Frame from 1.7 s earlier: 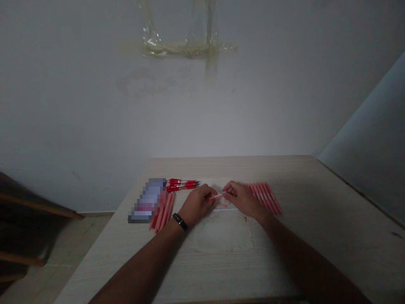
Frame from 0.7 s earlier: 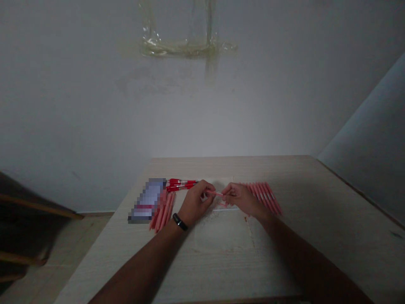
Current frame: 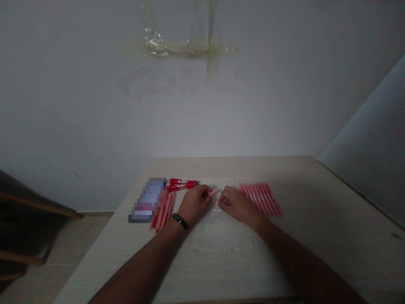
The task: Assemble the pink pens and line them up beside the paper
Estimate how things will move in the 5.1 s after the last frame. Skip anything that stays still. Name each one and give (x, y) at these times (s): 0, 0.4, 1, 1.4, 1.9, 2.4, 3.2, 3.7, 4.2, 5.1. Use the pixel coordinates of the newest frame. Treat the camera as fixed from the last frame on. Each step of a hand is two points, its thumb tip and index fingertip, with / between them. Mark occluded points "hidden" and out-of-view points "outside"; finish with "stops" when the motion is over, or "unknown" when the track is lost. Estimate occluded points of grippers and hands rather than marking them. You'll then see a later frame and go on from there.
left hand: (212, 196)/(212, 195) (213, 197)/(212, 196) (217, 198)/(216, 198) (218, 199)/(219, 199) (211, 192)/(212, 191) (201, 181)/(200, 186) (202, 182)/(200, 188) (203, 183)/(198, 189) (206, 185)/(198, 195) (209, 188)/(198, 198)
right hand: (222, 203)/(221, 204) (220, 205)/(220, 206) (227, 194)/(227, 196) (227, 195)/(227, 198) (233, 190)/(232, 194) (238, 183)/(248, 192) (238, 185)/(251, 189) (239, 182)/(251, 188) stops

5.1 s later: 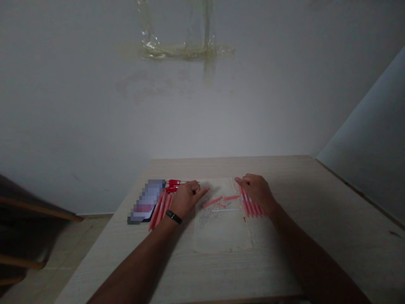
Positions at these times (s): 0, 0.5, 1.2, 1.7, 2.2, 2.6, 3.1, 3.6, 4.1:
pink pen upper barrel: (213, 202) (213, 202) (215, 200) (215, 199) (212, 191) (213, 193) (211, 197) stops
pink pen lower barrel: (231, 198) (231, 198) (230, 198) (230, 198) (228, 187) (228, 193) (228, 199) hidden hidden
left hand: (208, 188)/(196, 199) (210, 196)/(210, 199) (210, 201)/(211, 201) (209, 204)/(212, 199) (209, 195)/(215, 189) (209, 197)/(214, 190) (208, 202)/(210, 201) (216, 201)/(214, 206) (214, 201)/(213, 206)
right hand: (237, 179)/(247, 190) (235, 183)/(243, 192) (233, 198)/(233, 197) (234, 198)/(233, 198) (232, 190)/(233, 189) (232, 194)/(232, 194) (230, 198)/(231, 197) (224, 206)/(225, 206) (224, 205)/(225, 205)

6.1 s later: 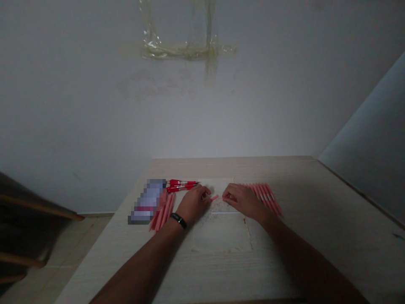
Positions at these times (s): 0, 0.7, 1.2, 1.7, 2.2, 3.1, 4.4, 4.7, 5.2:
white pen refill: (223, 213) (223, 213) (223, 213) (223, 213) (223, 213) (223, 213) (221, 192) stops
right hand: (224, 199)/(226, 199) (230, 192)/(229, 193) (228, 195)/(223, 192) (231, 195)/(230, 197) (232, 201)/(233, 202) (233, 204)/(234, 204) (236, 187)/(234, 188) (236, 188)/(232, 190) (234, 189)/(231, 191)

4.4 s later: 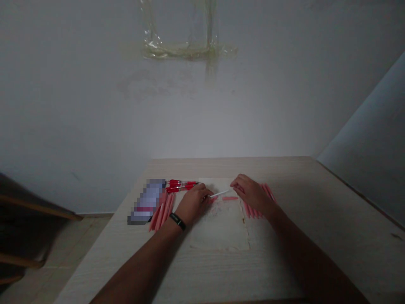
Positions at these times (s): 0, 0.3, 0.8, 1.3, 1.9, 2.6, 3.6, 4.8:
pink pen lower barrel: (230, 198) (230, 198) (230, 198) (230, 198) (230, 197) (235, 188) (225, 197) (229, 192)
right hand: (236, 187)/(233, 189) (235, 189)/(232, 191) (234, 189)/(231, 192) (231, 195)/(226, 193) (234, 194)/(233, 197) (236, 189)/(235, 189) (223, 200)/(224, 200) (227, 193)/(227, 193)

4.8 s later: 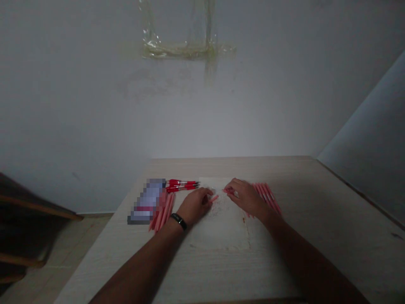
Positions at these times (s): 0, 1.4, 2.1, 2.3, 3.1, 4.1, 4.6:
pink pen lower barrel: (229, 192) (225, 195) (226, 193) (227, 194) (228, 192) (197, 189) (197, 190)
left hand: (210, 204)/(213, 195) (212, 199)/(217, 198) (211, 198)/(216, 196) (212, 197)/(216, 197) (212, 198)/(216, 197) (217, 196)/(210, 194) (218, 197)/(212, 195)

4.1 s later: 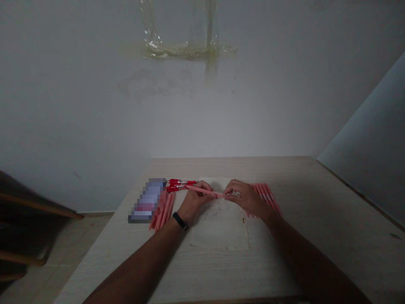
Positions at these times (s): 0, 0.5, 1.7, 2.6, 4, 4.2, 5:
pink pen upper barrel: (215, 194) (216, 195) (227, 183) (241, 184) (219, 189) stops
pink pen lower barrel: (197, 189) (197, 190) (208, 185) (232, 189) (201, 184) stops
left hand: (217, 195)/(210, 194) (218, 197)/(212, 194) (211, 188)/(209, 189) (217, 215)/(220, 199) (210, 186)/(213, 185) stops
right hand: (225, 197)/(225, 197) (226, 196)/(226, 198) (233, 185)/(232, 185) (238, 181)/(238, 185) (227, 192)/(223, 187) (230, 191)/(226, 187) (229, 191)/(226, 190)

